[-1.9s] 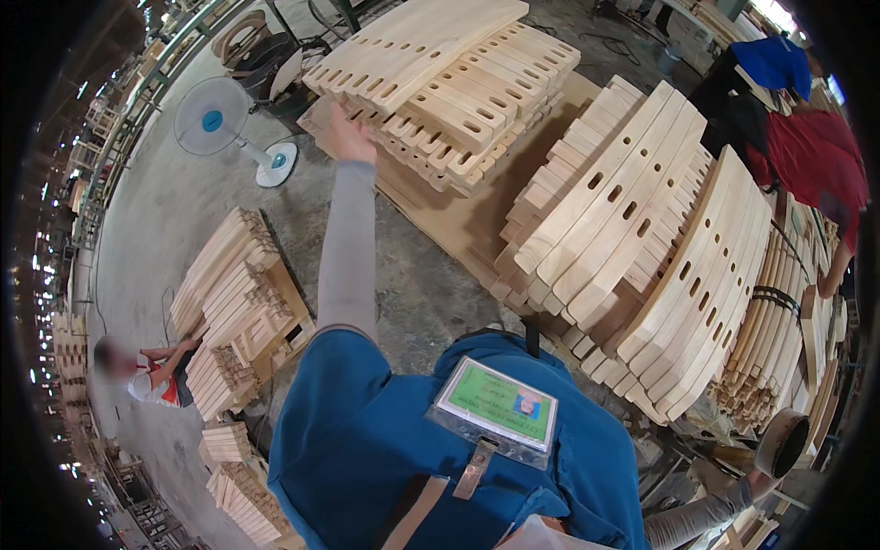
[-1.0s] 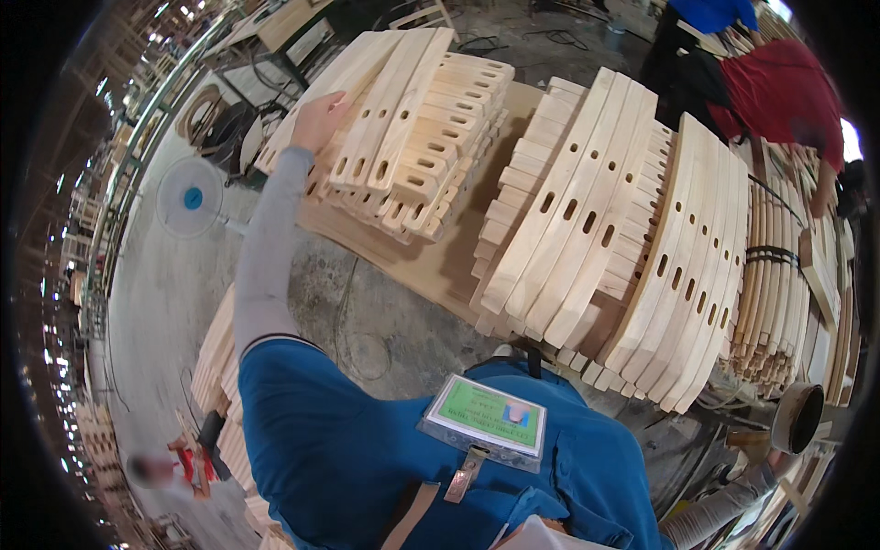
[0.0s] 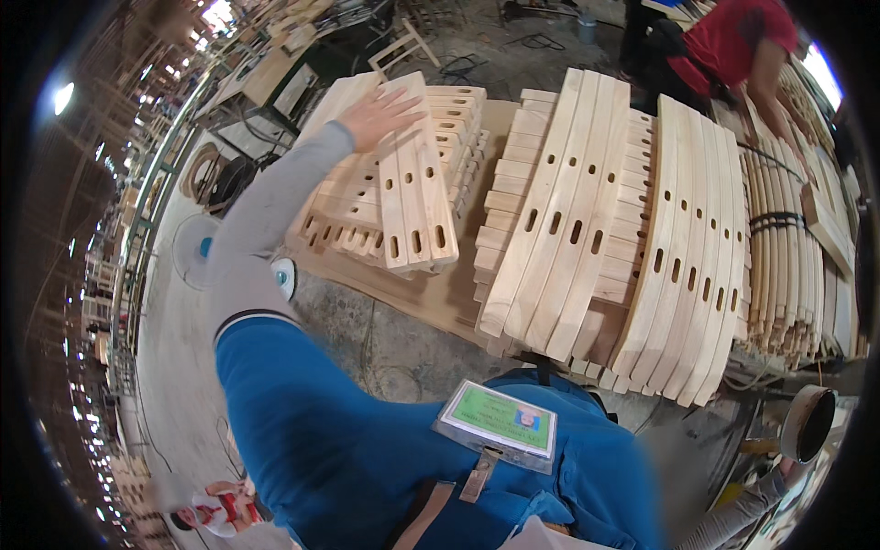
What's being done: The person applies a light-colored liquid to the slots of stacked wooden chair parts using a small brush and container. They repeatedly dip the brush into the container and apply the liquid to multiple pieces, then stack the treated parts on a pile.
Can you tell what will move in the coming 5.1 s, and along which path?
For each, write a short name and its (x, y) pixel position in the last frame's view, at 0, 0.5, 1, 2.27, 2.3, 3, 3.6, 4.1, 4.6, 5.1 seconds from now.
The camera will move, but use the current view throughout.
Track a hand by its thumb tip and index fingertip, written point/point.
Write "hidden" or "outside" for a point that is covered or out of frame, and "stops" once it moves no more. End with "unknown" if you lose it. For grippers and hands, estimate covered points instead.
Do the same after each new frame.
round glue cup with green handle: (808, 423) (792, 420) (792, 428) (796, 434) (796, 435) (791, 477) (795, 472) (799, 461) (797, 462) (799, 427)
flat amber-ended wooden tool: (770, 447) (750, 439) (754, 454) (750, 452) (750, 449) hidden hidden hidden hidden (780, 443)
bunch of three slotted wooden slats: (411, 165) (395, 175) (408, 166) (489, 142) (497, 135) (840, 264) (826, 250) (827, 250) (824, 238) (826, 226)
left hand: (398, 134)/(422, 109) (380, 151)/(408, 135) (388, 157)/(426, 128) (429, 166)/(451, 94) (441, 163)/(465, 87) (820, 273)/(858, 248) (818, 280)/(834, 246) (816, 270)/(827, 238) (819, 252)/(825, 214) (750, 295)/(752, 240)
right hand: (819, 388)/(820, 370) (817, 424)/(818, 403) (818, 435)/(815, 431) (812, 444)/(818, 425) (811, 448)/(818, 428) unknown

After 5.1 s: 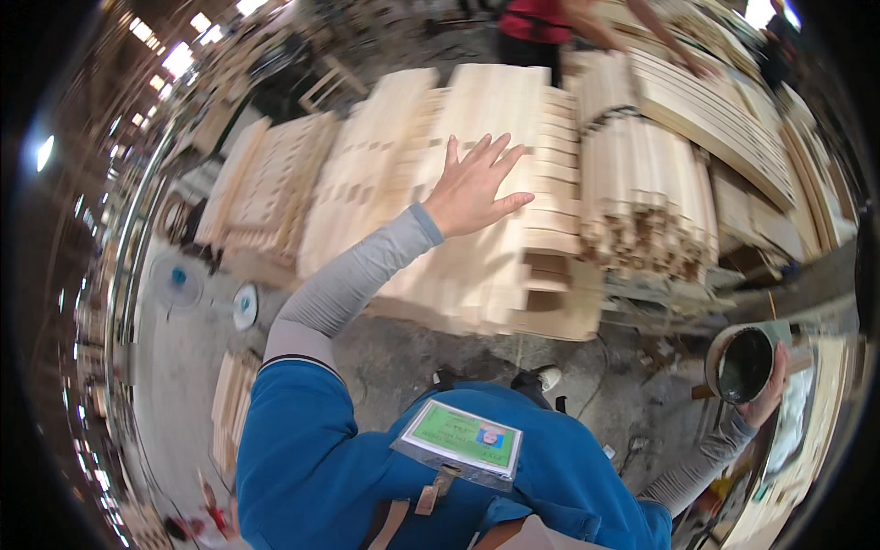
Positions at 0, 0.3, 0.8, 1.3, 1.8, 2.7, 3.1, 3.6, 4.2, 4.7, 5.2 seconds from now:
round glue cup with green handle: (741, 364) (678, 297) (522, 142) (462, 132) (414, 309) (322, 449) (346, 463) outside outside outside outside
flat amber-ended wooden tool: (715, 389) (671, 338) (522, 207) (458, 191) (399, 344) (320, 436) (322, 457) outside outside outside outside
pair of slotted wooden slats: (223, 179) (223, 179) (223, 179) (229, 189) (244, 193) (267, 195) (245, 183) (325, 134) (694, 139) (714, 162) (704, 140)
left hand: (525, 198)/(512, 145) (291, 263)/(272, 236) (186, 264)/(201, 268) (196, 199)/(206, 204) (218, 179)/(231, 187) (241, 183)/(250, 172) (221, 182)/(223, 162) (229, 153)/(205, 151) (685, 171)/(690, 130) (730, 191)/(729, 157) (657, 164)/(661, 122)
right hand: (769, 361)/(776, 344) (703, 292)/(720, 258) (521, 125)/(534, 76) (465, 107)/(461, 70) (404, 298)/(439, 254) (323, 452)/(334, 439) (353, 499)/(360, 497) outside outside outside outside

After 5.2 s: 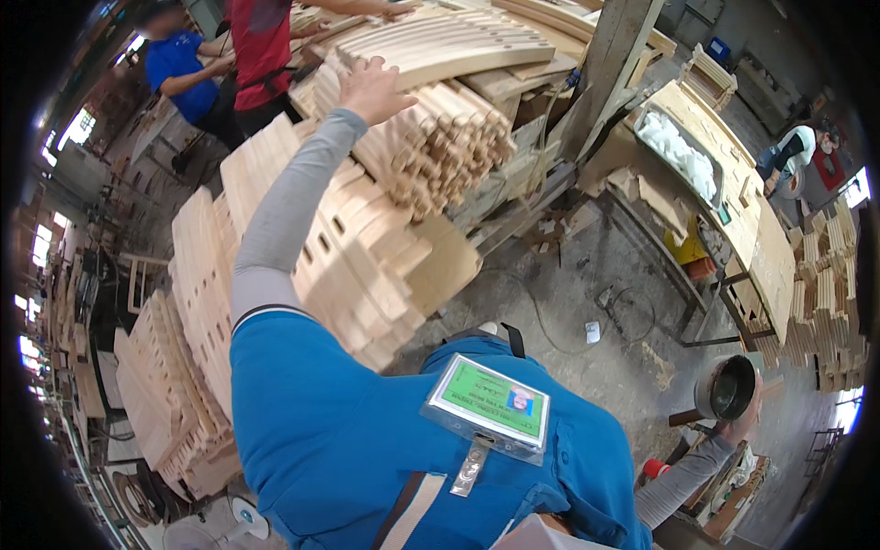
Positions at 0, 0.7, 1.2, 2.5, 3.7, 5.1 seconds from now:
round glue cup with green handle: (726, 388) (621, 420) (479, 443) (439, 537) outside (680, 424)
flat amber-ended wooden tool: (693, 415) (598, 452) (458, 466) (418, 535) (419, 544) (654, 450)
pair of slotted wooden slats: (146, 385) (146, 385) (148, 388) (160, 389) (154, 395) (282, 153)
left hand: (413, 101)/(395, 71) (89, 369)/(82, 348) (145, 395)/(141, 377) (145, 373)/(143, 356) (141, 390)/(133, 370) (236, 153)/(233, 85)
right hand: (746, 385)/(754, 370) (658, 412)/(650, 391) (492, 449)/(504, 419) outside/(460, 531) outside/(467, 547) (724, 407)/(720, 401)

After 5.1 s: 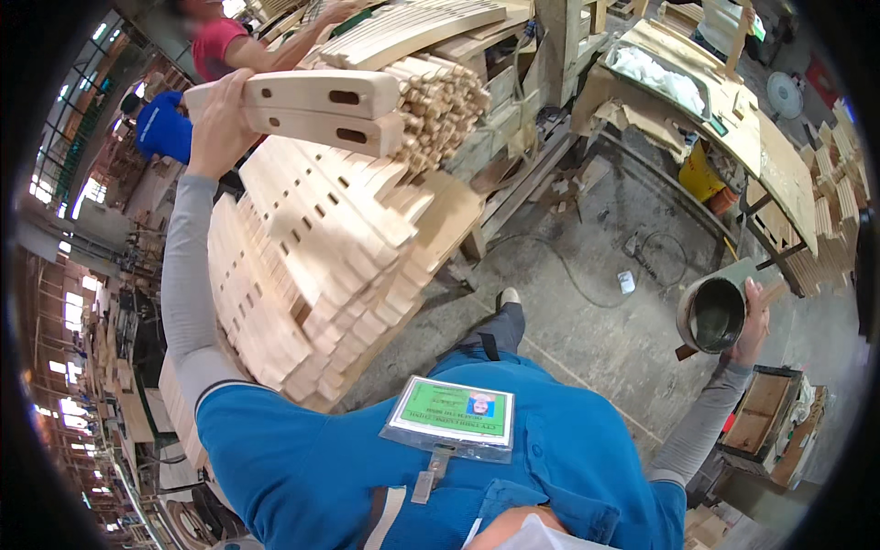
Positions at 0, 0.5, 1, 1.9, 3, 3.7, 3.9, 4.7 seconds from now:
round glue cup with green handle: (711, 315) (737, 186) (721, 138) (662, 78) (477, 250) (330, 406) (299, 426) (247, 366)
thin wooden glue stick: hidden hidden hidden hidden hidden hidden (337, 395) (287, 195)
flat amber-ended wooden tool: (690, 349) (719, 215) (712, 164) (677, 41) (566, 80) (306, 470) (296, 484) (254, 424)
pair of slotted wooden slats: (293, 107) (414, 18) (410, 22) (406, 11) stops
left hand: (259, 117)/(253, 69) (383, 27)/(400, 2) (382, 23)/(400, 11) (473, 37)/(479, 38) (438, 286)/(453, 262) (321, 445)/(304, 413) (306, 458)/(293, 426) (247, 396)/(245, 379)
right hand: (752, 285)/(746, 282) (761, 163)/(758, 161) (740, 111)/(739, 115) (663, 44)/(657, 45) (580, 19)/(555, 31) (326, 395)/(304, 380) (327, 417)/(300, 414) (289, 198)/(279, 201)

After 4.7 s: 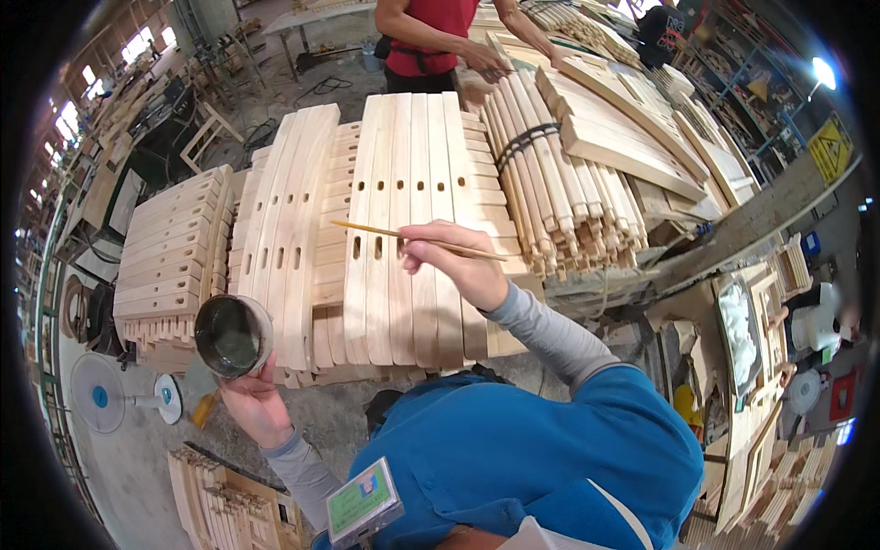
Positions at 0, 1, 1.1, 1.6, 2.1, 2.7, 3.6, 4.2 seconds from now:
round glue cup with green handle: (234, 335) (207, 292) (206, 287) (224, 273) (221, 282) (211, 284) (220, 283) (217, 331)
thin wooden glue stick: (418, 241) (388, 179) (378, 164) (278, 226) (299, 272) (299, 268) (307, 265) (284, 213)
flat amber-ended wooden tool: (209, 401) (170, 363) (169, 359) (168, 361) (178, 388) (173, 394) (196, 393) (196, 423)
left hand: (217, 370)/(223, 345) (181, 322)/(187, 306) (181, 318)/(186, 302) (197, 304)/(204, 287) (198, 320)/(210, 305) (188, 323)/(209, 317) (203, 323)/(214, 310) (200, 370)/(199, 355)
right hand: (419, 248)/(403, 235) (396, 179)/(397, 172) (388, 166)/(390, 157) (279, 239)/(275, 230) (288, 275)/(288, 265) (317, 276)/(309, 267) (312, 250)/(317, 244) (281, 227)/(289, 223)

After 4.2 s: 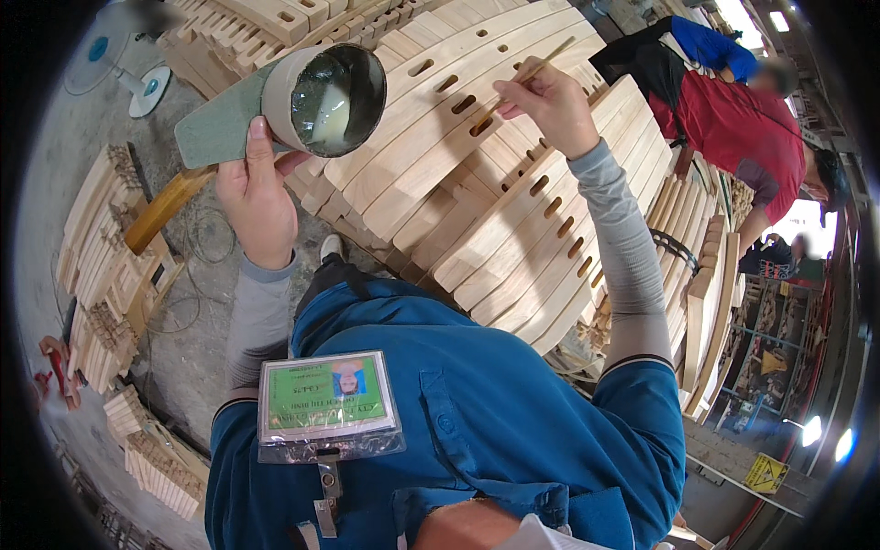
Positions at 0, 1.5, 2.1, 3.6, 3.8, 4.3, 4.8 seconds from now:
round glue cup with green handle: (325, 100) (421, 59) (426, 47) (357, 52) (416, 52) (397, 3) (374, 20)
thin wooden glue stick: (523, 80) (560, 162) (540, 194) (565, 67) (575, 98) (507, 175) (535, 118)
flat amber-ended wooden tool: (179, 197) (202, 145) (206, 134) (191, 138) (208, 124) (184, 130) (198, 133)
left hand: (250, 127)/(265, 105) (325, 69)/(356, 70) (335, 55)/(361, 66) (287, 75)/(301, 53) (327, 61)/(339, 42) (308, 39)/(336, 72) (302, 52)/(318, 36)
right hand: (505, 84)/(512, 90) (540, 159)/(562, 154) (557, 199)/(575, 197) (557, 68)/(557, 66) (563, 96)/(577, 91) (549, 213)/(565, 217) (573, 125)/(580, 131)

